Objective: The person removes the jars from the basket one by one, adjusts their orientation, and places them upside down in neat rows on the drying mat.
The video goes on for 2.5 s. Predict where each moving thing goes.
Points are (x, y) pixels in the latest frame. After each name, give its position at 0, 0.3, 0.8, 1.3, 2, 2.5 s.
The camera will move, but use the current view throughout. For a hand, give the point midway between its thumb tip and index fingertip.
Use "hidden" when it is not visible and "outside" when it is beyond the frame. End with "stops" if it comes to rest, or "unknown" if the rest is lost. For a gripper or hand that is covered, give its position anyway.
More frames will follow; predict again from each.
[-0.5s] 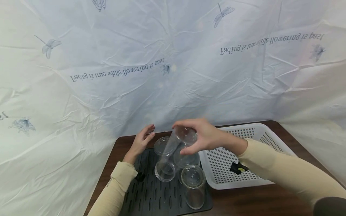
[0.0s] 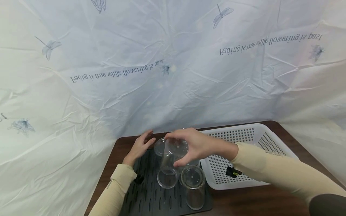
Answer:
clear plastic jar: (172, 162) (171, 167) (170, 175) (171, 179) (171, 182) (171, 182)
left hand: (154, 135) (154, 137) (154, 142) (154, 150) (155, 155) (156, 158)
right hand: (169, 154) (167, 160) (163, 169) (164, 174) (163, 177) (162, 180)

